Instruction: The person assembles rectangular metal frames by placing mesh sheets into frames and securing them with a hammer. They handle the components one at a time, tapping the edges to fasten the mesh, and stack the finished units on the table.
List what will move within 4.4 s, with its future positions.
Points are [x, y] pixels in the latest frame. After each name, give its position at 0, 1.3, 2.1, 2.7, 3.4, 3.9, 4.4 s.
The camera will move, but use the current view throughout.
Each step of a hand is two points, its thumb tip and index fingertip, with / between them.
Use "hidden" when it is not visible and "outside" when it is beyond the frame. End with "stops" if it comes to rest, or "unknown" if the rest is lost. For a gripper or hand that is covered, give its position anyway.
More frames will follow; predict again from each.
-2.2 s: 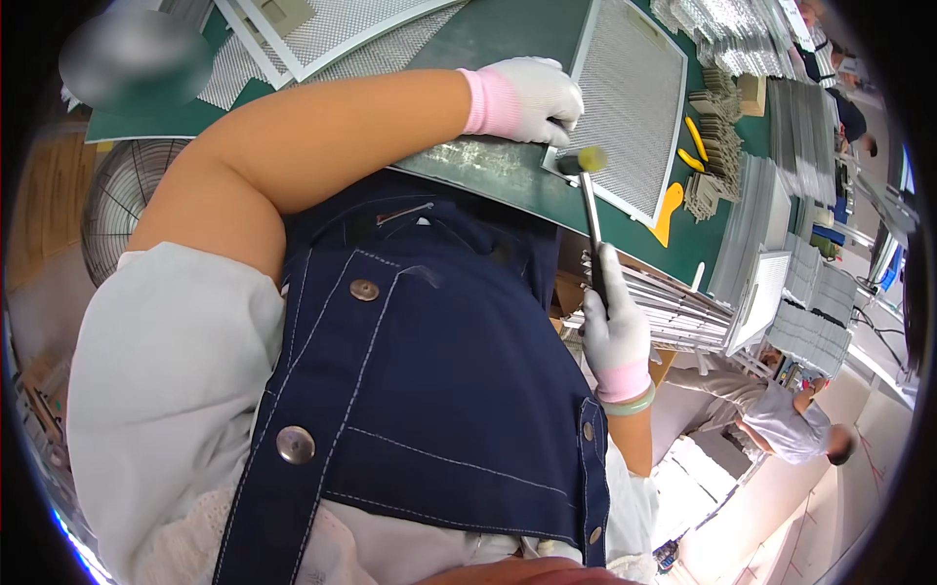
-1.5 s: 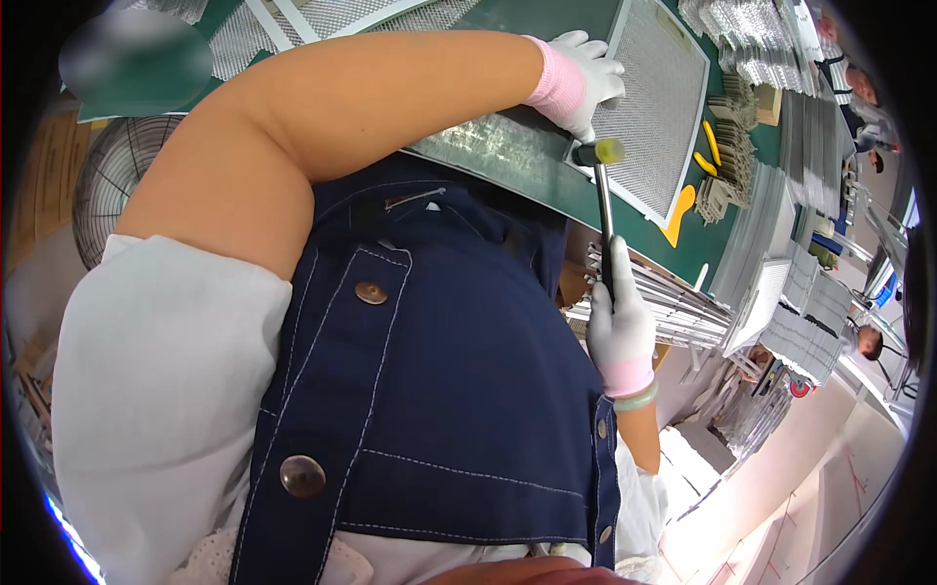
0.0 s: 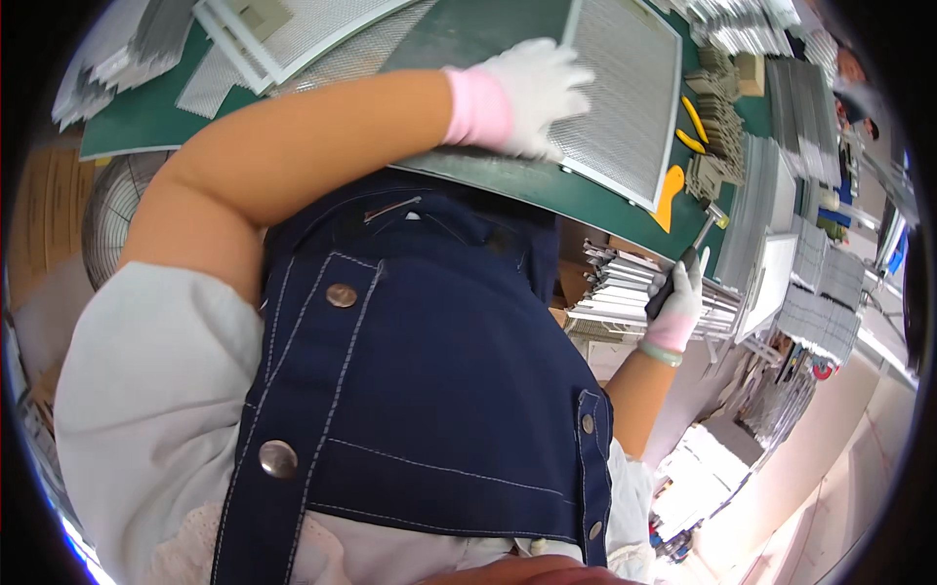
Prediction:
framed metal mesh filter: [615, 99] [637, 71] [749, 253] [774, 287] stops
framed metal mesh filter: [315, 22] [315, 22] [315, 22] outside outside [575, 28] [552, 37]
left hand: [549, 146]/[569, 107] [554, 121]/[566, 115] [548, 49]/outside outside [357, 12]/[343, 8] [393, 24]/outside [339, 34]/[341, 18]
right hand: [679, 264]/[691, 247] [647, 161]/[654, 151] [735, 368]/[740, 350] [765, 345]/[767, 365] [659, 203]/[693, 199] [624, 145]/[625, 101] [633, 185]/[636, 120]

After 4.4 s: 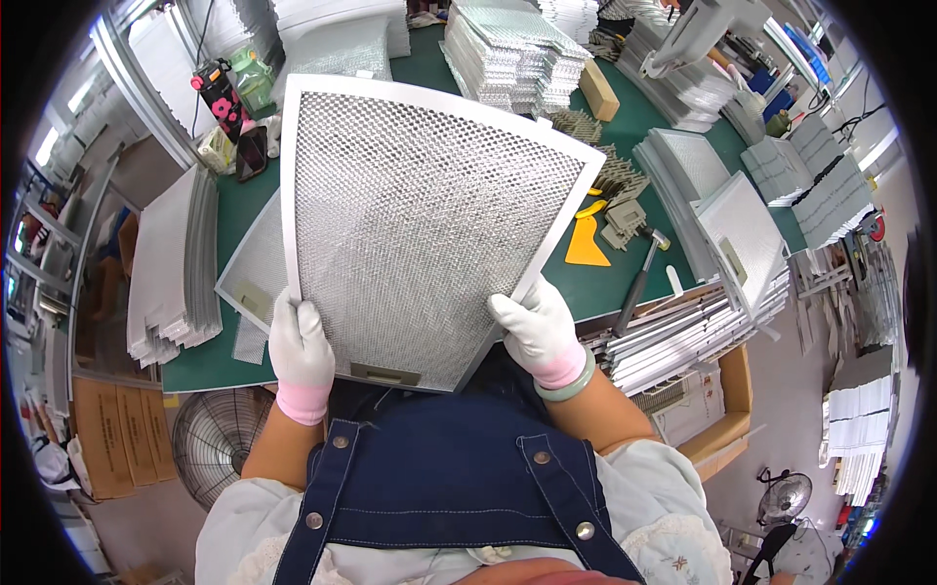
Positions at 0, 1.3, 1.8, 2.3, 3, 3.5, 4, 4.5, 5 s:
hammer with yellow-tipped head: [640, 281] [640, 281] [652, 280] [639, 260] [590, 291] [591, 286] [617, 295] [592, 257] [553, 218]
framed metal mesh filter: [417, 234] [465, 258] [469, 257] [473, 259] [476, 273] [479, 232] [475, 228] [464, 280] [461, 278]
left hand: [304, 304]/[303, 291] [456, 350]/[488, 321] [456, 353]/[488, 315] [462, 348]/[498, 316] [435, 244]/[417, 224] [380, 255]/[364, 244] [365, 280]/[360, 269] [443, 348]/[451, 292] [492, 373]/[500, 318]
right hand: [491, 297]/[478, 253] [649, 290]/[663, 290] [634, 300]/[642, 296] [629, 309]/[647, 280] [575, 327]/[576, 317] [574, 331]/[571, 305] [582, 340]/[584, 310] [587, 301]/[595, 281] [579, 259]/[572, 223]

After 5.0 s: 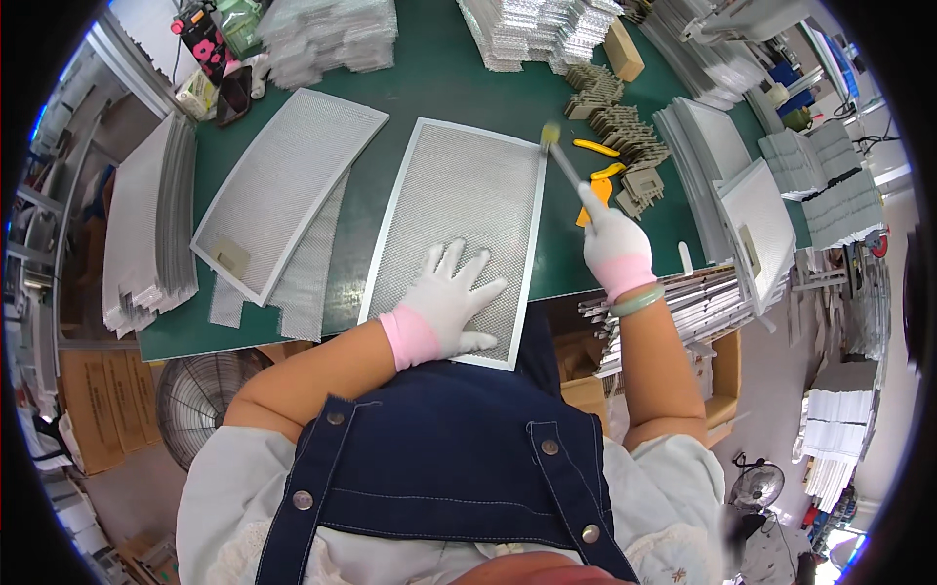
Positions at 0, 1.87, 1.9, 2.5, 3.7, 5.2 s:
hammer with yellow-tipped head: [574, 178] [626, 139] [623, 127] [677, 87] [600, 185] [803, 368]
framed metal mesh filter: [461, 234] [523, 171] [514, 182] [477, 194] [470, 229] [795, 273]
left hand: [489, 340]/[502, 282] [464, 423]/[436, 404] [471, 430]/[444, 413] [455, 422]/[429, 409] [523, 366]/[549, 324] [316, 229]/[295, 216]
right hand: [592, 224]/[587, 184] [617, 202]/[633, 153] [626, 193]/[640, 139] [674, 151]/[688, 95] [610, 232]/[610, 192] [790, 349]/[788, 348]

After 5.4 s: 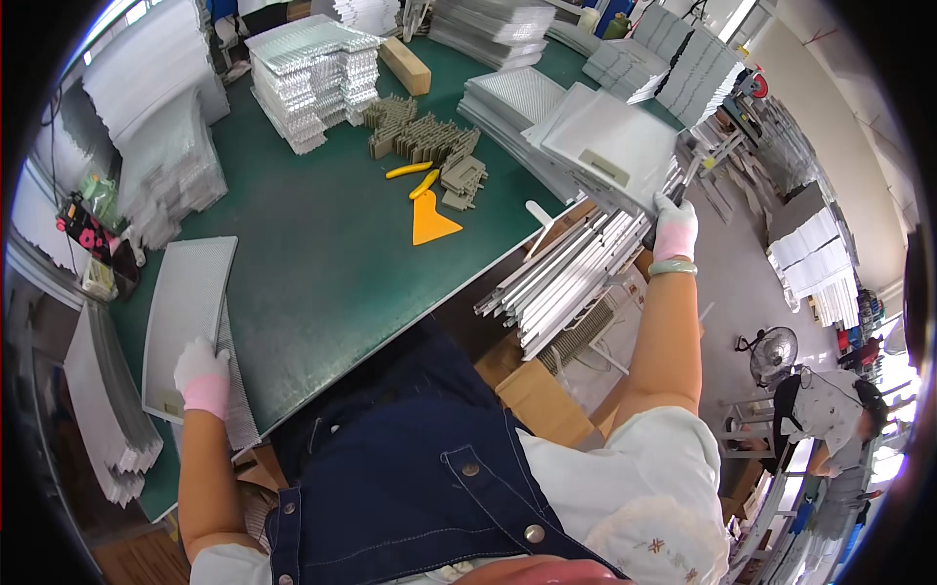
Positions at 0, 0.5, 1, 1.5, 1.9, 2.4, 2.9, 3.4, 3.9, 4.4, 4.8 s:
hammer with yellow-tipped head: [678, 195] [642, 246] [388, 236] [481, 218] [530, 211] [652, 220] [582, 218] [567, 209] [558, 202] [554, 207] [552, 219]
framed metal mesh filter: [187, 319] [183, 300] [306, 288] [336, 290] [346, 262] [455, 256] [368, 192] [365, 184] [350, 170] [352, 175] [356, 187]
left hand: [225, 355]/[206, 351] [197, 342]/[187, 343] [342, 362]/[325, 364] [382, 354]/[367, 360] [398, 375]/[374, 383] [291, 318]/[292, 283] [502, 267]/[537, 234] [509, 262]/[507, 242] [514, 243]/[509, 226] [509, 246]/[514, 228] [507, 264]/[520, 255]
right hand: [659, 194]/[664, 198] [597, 259]/[620, 245] [358, 287]/[369, 267] [439, 230]/[453, 221] [477, 232]/[499, 219] [591, 232]/[594, 197] [518, 227]/[525, 208] [491, 220]/[511, 201] [481, 218]/[504, 197] [479, 222]/[499, 200] [474, 234]/[493, 215]

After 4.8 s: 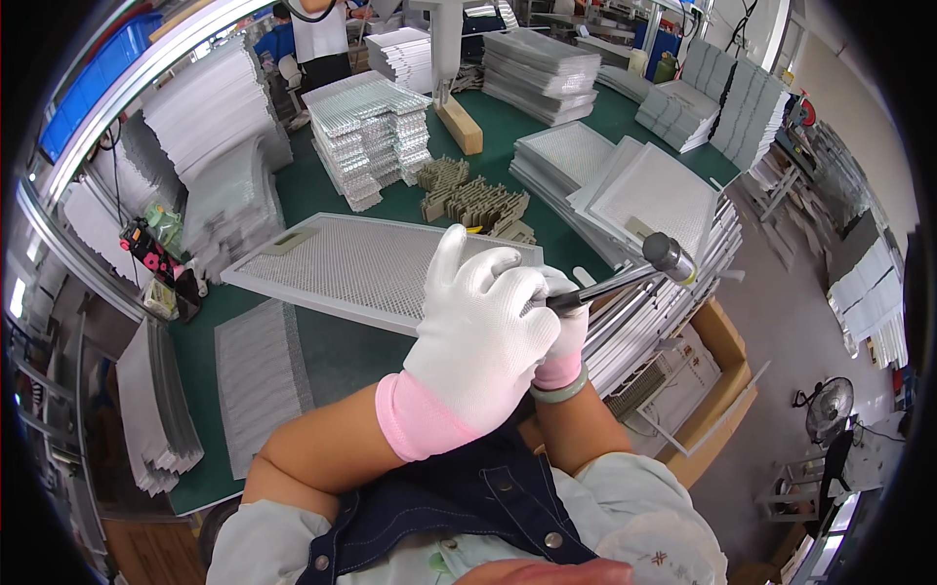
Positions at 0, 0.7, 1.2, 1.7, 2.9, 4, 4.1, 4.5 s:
hammer with yellow-tipped head: [586, 295] [589, 298] [595, 289] [573, 252] [485, 183] [524, 285] [523, 288] [530, 294]
framed metal mesh filter: [384, 271] [377, 287] [333, 271] [389, 290] [356, 318] [375, 350] [374, 353] [340, 372]
left hand: [527, 348]/[536, 342] [529, 358]/[534, 356] [528, 360]/[538, 192] [319, 307]/[322, 249] [295, 327]/[312, 269] [262, 336]/[266, 294] [262, 339]/[265, 294] [269, 326]/[243, 284]
right hand: [508, 309]/[527, 291] [512, 319]/[533, 294] [530, 304]/[533, 295] [550, 275]/[559, 251] [515, 205]/[486, 173] [522, 328]/[525, 285] [524, 329]/[526, 282] [534, 322]/[533, 281]

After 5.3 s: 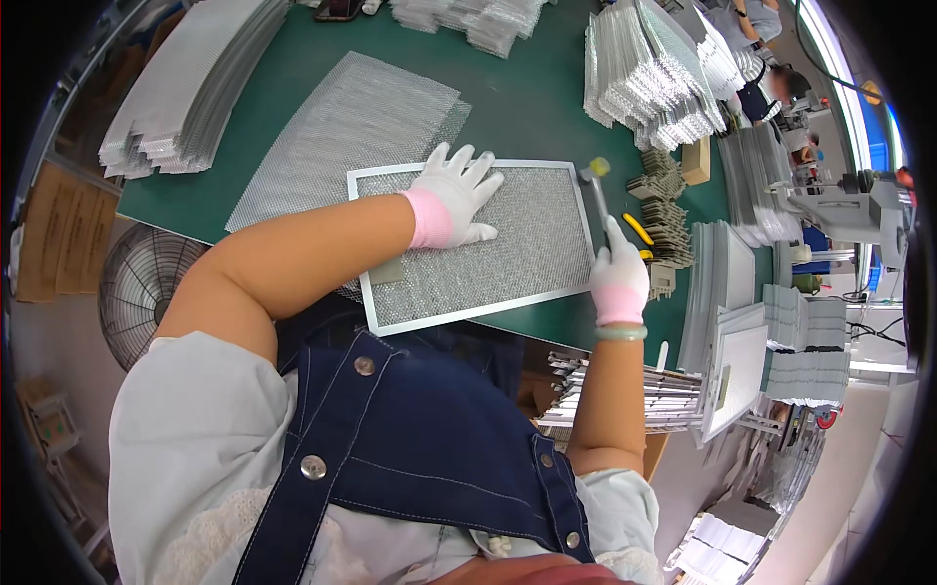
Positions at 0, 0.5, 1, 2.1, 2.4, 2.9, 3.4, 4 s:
hammer with yellow-tipped head: [606, 222] [611, 299] [607, 293] [653, 260] [584, 247] [595, 249] [586, 200] [608, 215]
framed metal mesh filter: [476, 246] [476, 244] [477, 207] [510, 187] [508, 184] [518, 196] [519, 211] [535, 221]
loose metal mesh sheets: [344, 143] [344, 143] [344, 143] [357, 190] [358, 188] [362, 180] [328, 133] [328, 133]
left hand: [489, 229]/[496, 172] [425, 169]/[404, 158] [481, 144]/[458, 125] [298, 196]/[273, 144] [296, 191]/[268, 149] [294, 156]/[284, 123] [487, 262]/[488, 198] [493, 219]/[485, 213]
right hand: [604, 249]/[610, 218] [604, 307]/[617, 288] [595, 309]/[609, 287] [617, 259]/[630, 248] [558, 263]/[575, 262] [568, 275]/[581, 273] [577, 231]/[598, 194] [593, 237]/[615, 221]

